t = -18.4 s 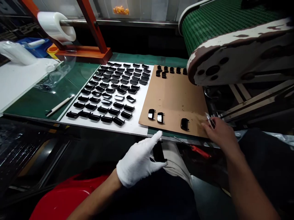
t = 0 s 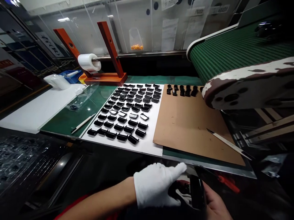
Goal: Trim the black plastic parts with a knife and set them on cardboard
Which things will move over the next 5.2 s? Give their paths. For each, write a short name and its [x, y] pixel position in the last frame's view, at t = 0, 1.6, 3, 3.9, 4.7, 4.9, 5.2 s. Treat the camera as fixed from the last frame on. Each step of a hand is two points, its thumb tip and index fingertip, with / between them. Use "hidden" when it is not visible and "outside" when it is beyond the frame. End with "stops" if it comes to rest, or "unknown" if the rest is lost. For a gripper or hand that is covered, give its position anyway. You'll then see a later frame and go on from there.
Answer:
glossy black plastic part: [197, 191] [181, 205] [168, 133] stops
glossy black plastic part: hidden [196, 202] [194, 178] [175, 193] [171, 210] [170, 213] [176, 196]
black plastic sprue: hidden hidden [206, 190] [183, 196] hidden hidden hidden
left hand: [183, 207]/[186, 172] outside/[181, 177] [191, 201]/[196, 152] [181, 203]/[184, 177] outside outside/[181, 193] [176, 201]/[178, 189]
right hand: [191, 190]/[183, 179] [184, 187]/[176, 199] [206, 181]/[199, 192] [179, 189]/[176, 193] unknown

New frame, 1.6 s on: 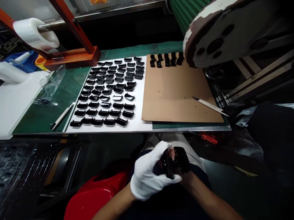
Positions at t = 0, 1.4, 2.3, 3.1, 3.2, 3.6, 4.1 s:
glossy black plastic part: [168, 165] [154, 109] stops
glossy black plastic part: [181, 159] [179, 142] [163, 157] [161, 171] [160, 173] [166, 159] [161, 146]
black plastic sprue: hidden [189, 149] [170, 158] hidden hidden hidden hidden
left hand: [178, 178]/[166, 144] [176, 160]/[179, 119] [169, 163]/[171, 143] [173, 203]/[177, 179] [171, 185]/[168, 156] [166, 162]/[167, 153] [168, 152]/[164, 129]
right hand: [170, 151]/[165, 161] [189, 142]/[184, 151] [165, 154]/[164, 157] unknown

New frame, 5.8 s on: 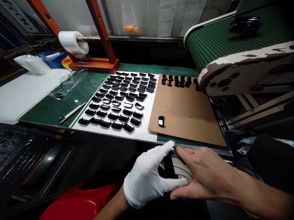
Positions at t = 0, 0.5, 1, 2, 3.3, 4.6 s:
pale-handled trimming knife: [196, 159] [222, 164] [219, 163] [216, 164] [220, 166] [196, 170]
glossy black plastic part: [168, 165] [170, 166] [171, 166] [169, 161] [172, 166] [174, 161]
left hand: [183, 180]/[174, 142] [184, 181]/[175, 143] [186, 179]/[175, 145] [183, 174]/[172, 143] [185, 178]/[178, 147] [187, 177]/[178, 141]
right hand: [171, 201]/[180, 164] [170, 198]/[180, 164] [172, 194]/[180, 163] [174, 185]/[181, 171] [174, 194]/[181, 166] [179, 192]/[188, 172]

